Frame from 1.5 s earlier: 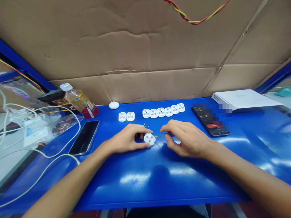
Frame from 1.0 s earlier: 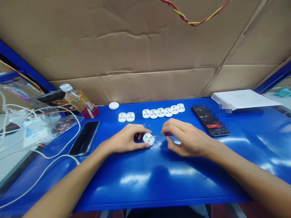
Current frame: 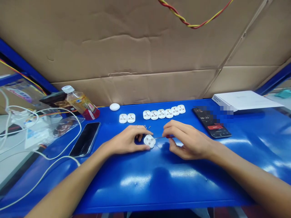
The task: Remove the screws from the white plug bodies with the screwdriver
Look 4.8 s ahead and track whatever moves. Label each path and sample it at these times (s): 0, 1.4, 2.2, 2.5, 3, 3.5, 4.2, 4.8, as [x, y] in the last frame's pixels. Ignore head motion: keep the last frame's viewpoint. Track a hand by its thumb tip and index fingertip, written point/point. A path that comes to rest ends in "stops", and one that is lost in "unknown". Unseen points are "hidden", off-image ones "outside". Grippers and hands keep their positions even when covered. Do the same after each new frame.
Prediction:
red-handled screwdriver: [165, 137] [165, 138] [163, 135] [162, 137] [161, 134] [159, 127] [164, 133] [163, 143]
left hand: [151, 149]/[153, 138] [151, 138]/[153, 131] [142, 122]/[144, 120] [146, 152]/[148, 140] [145, 153]/[147, 142] [146, 129]/[147, 125] [147, 131]/[148, 125] [149, 152]/[152, 140]
right hand: [172, 139]/[164, 139] [169, 139]/[163, 137] [168, 134]/[165, 134] [166, 137]/[163, 136] [164, 136]/[160, 135] [164, 130]/[158, 129] [169, 133]/[166, 134] [169, 143]/[165, 147]

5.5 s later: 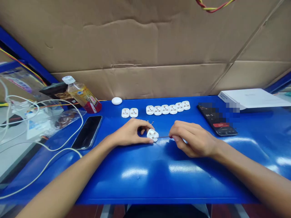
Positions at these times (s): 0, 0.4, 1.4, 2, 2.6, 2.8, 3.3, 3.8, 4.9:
red-handled screwdriver: [169, 137] [170, 135] [170, 133] [170, 133] [171, 134] [171, 133] [171, 134] [170, 133] [165, 123]
left hand: [155, 143]/[155, 132] [155, 142]/[155, 132] [157, 140]/[157, 130] [157, 139]/[157, 130] [158, 139]/[157, 130] [157, 139]/[157, 130] [158, 139]/[157, 130] [157, 139]/[158, 130] [153, 125]/[154, 122]
right hand: [175, 137]/[170, 140] [174, 135]/[171, 137] [170, 136]/[165, 127] [173, 135]/[167, 132] [173, 135]/[168, 132] [170, 136]/[167, 129] [175, 134]/[169, 133] [174, 136]/[170, 136] [172, 125]/[165, 125]

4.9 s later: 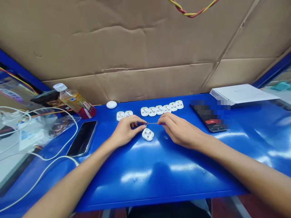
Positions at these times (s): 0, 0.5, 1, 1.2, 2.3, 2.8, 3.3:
white plug body: [148, 134] [148, 135] [136, 112] [137, 114] stops
left hand: [147, 126]/[148, 124] [149, 130]/[145, 129] [138, 109]/[139, 109] [139, 110]/[140, 111] unknown

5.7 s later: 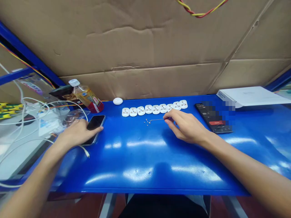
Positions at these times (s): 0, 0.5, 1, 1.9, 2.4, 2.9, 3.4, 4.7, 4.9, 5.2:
red-handled screwdriver: [164, 119] [164, 120] [163, 119] [169, 124] [165, 127] [164, 129] [163, 129] [166, 129] stops
white plug body: [148, 109] [148, 109] [148, 109] [149, 132] stops
left hand: [104, 125]/[86, 132] [106, 125]/[93, 119] [148, 115]/[153, 102] [152, 138]/[153, 126] [151, 138]/[154, 126] [152, 139]/[154, 126] stops
right hand: [167, 121]/[165, 121] [167, 122]/[165, 120] [167, 121]/[165, 121] [170, 120]/[169, 121] [167, 126]/[166, 127] [166, 128]/[165, 129] [162, 130]/[170, 134] [168, 130]/[161, 126] [164, 131]/[162, 123] [166, 131]/[162, 127]

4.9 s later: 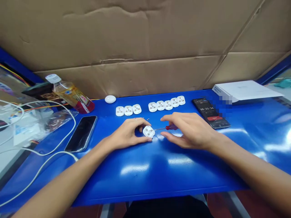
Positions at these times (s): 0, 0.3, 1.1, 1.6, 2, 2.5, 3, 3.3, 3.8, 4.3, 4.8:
red-handled screwdriver: [166, 128] [166, 128] [165, 128] [165, 128] [165, 128] [164, 129] [165, 128] [165, 127] [158, 119] [159, 120] [162, 128]
left hand: [153, 140]/[152, 128] [152, 140]/[151, 128] [152, 141]/[151, 128] [152, 141]/[151, 128] [152, 141]/[151, 129] [152, 141]/[151, 128] [152, 141]/[150, 129] [152, 142]/[151, 128] [145, 121]/[145, 117] [145, 122]/[145, 121] [147, 136]/[151, 124]
right hand: [164, 131]/[162, 123] [166, 132]/[162, 127] [165, 133]/[161, 128] [163, 132]/[163, 126] [166, 131]/[163, 125] [167, 134]/[164, 131] [166, 132]/[163, 128] [169, 129]/[163, 128] [166, 124]/[157, 121] [165, 124]/[159, 120] [171, 130]/[160, 129]

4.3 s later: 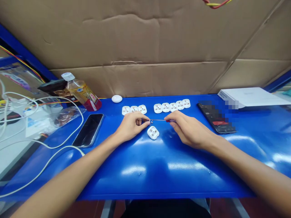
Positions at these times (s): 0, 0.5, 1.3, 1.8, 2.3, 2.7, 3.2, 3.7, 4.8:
red-handled screwdriver: [165, 121] [169, 129] [171, 129] [175, 127] [171, 129] stops
left hand: [151, 122]/[151, 121] [154, 136]/[157, 124] [159, 138]/[162, 127] [161, 137]/[161, 130] [160, 138]/[160, 127] [159, 138]/[161, 127] [159, 138]/[161, 127] stops
right hand: [172, 124]/[165, 121] [178, 130]/[167, 130] [172, 127]/[180, 130] [172, 128]/[174, 123] [175, 127]/[172, 127] [176, 128]/[171, 127] [175, 131]/[171, 128] [173, 131]/[171, 127] [174, 130]/[172, 125]

